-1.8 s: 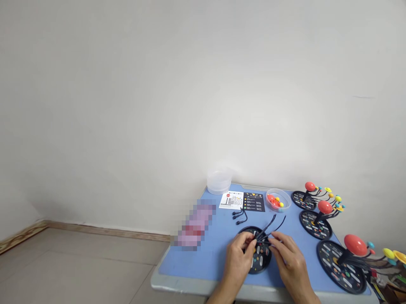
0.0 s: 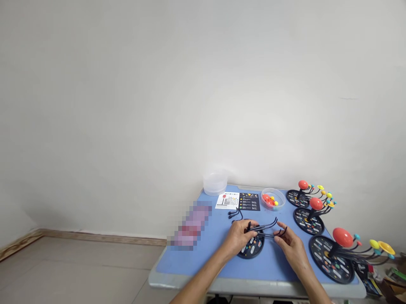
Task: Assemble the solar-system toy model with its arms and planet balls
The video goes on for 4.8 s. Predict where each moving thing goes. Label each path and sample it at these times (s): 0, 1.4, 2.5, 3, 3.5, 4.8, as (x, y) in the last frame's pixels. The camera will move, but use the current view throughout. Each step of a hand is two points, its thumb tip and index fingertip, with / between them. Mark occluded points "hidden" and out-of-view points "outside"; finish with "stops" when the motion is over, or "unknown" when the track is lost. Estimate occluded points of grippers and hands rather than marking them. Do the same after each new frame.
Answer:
medium curved black arm: (240, 217) (242, 214) (259, 223) (258, 227) stops
left hand: (254, 233)/(260, 225) (240, 217)/(242, 216) (251, 227)/(252, 218) (247, 230)/(249, 229) (247, 230)/(250, 228) (244, 228)/(247, 224)
right hand: (275, 236)/(276, 223) (289, 235)/(292, 226) (255, 222)/(258, 223) (256, 228)/(257, 221) (259, 229)/(257, 222) unknown

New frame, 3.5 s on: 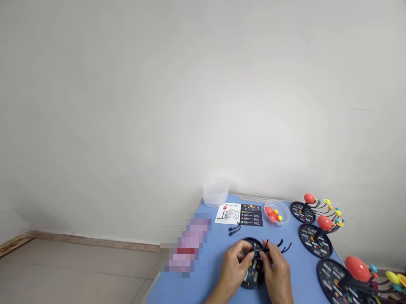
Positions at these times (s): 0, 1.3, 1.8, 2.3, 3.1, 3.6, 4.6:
short curved black arm: (235, 231) (235, 231) (235, 231) (246, 232) (259, 240) (261, 243) (259, 245)
left hand: (251, 253)/(254, 251) (248, 251)/(250, 245) (231, 236)/(234, 236) (241, 236)/(241, 236) (254, 246)/(254, 242) (254, 247)/(256, 247) (252, 249)/(253, 248)

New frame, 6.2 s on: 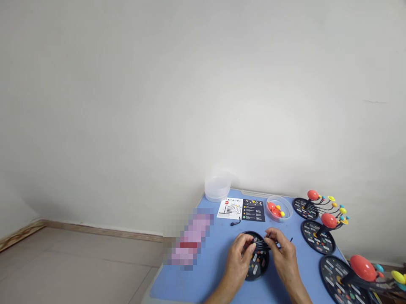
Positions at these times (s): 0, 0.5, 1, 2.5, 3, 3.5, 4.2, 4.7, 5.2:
shortest curved black arm: (236, 223) (236, 223) (236, 223) (244, 225) (258, 235) stops
left hand: (253, 243)/(255, 246) (253, 242)/(256, 246) (254, 241)/(255, 244) (243, 228)/(244, 226) (254, 240)/(256, 237) (255, 238)/(256, 236) (254, 239)/(257, 241) stops
right hand: (267, 238)/(265, 235) (267, 240)/(263, 240) (268, 239)/(265, 233) (267, 271)/(261, 266) stops

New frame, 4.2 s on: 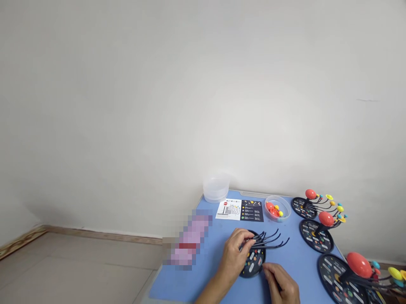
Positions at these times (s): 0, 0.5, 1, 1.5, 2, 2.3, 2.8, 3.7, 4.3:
left hand: (252, 239)/(255, 241) (254, 240)/(254, 238) (253, 240)/(254, 241) (252, 243)/(254, 245) (252, 243)/(255, 247) (253, 243)/(254, 246) (250, 249)/(253, 238) (255, 242)/(258, 242) (254, 241)/(257, 241)
right hand: (267, 272)/(261, 270) (267, 272)/(259, 269) (266, 273)/(259, 270) (257, 237)/(249, 238) (252, 236)/(250, 245) (251, 237)/(252, 249) (262, 238)/(255, 232) (265, 242)/(260, 227) (266, 237)/(262, 233)

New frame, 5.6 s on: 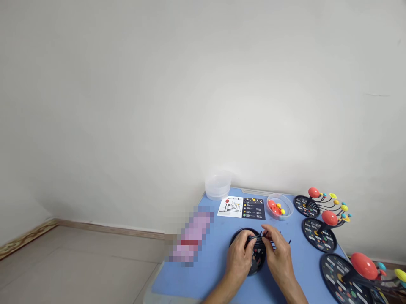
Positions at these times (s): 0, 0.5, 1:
right hand: (266, 239)/(260, 227) (266, 237)/(259, 234) (273, 255)/(268, 247)

